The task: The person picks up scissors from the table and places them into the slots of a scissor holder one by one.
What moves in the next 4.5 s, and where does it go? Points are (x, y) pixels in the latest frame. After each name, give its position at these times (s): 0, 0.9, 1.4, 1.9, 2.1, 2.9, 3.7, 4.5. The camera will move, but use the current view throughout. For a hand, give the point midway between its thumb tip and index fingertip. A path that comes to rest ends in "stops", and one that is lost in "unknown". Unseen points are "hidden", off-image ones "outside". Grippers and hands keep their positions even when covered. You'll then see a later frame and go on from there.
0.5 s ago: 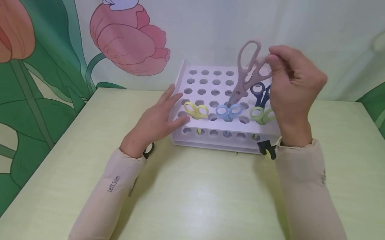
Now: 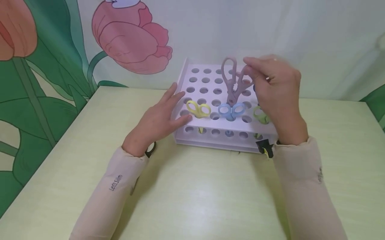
black-handled scissors: (149, 152) (149, 152) (149, 152) (149, 152) (149, 152) (149, 159) (165, 145) (165, 144)
left hand: (188, 107) (187, 106) (180, 115) (163, 116) (153, 132) (148, 145) (154, 140) (156, 138)
right hand: (241, 67) (275, 72) (259, 104) stops

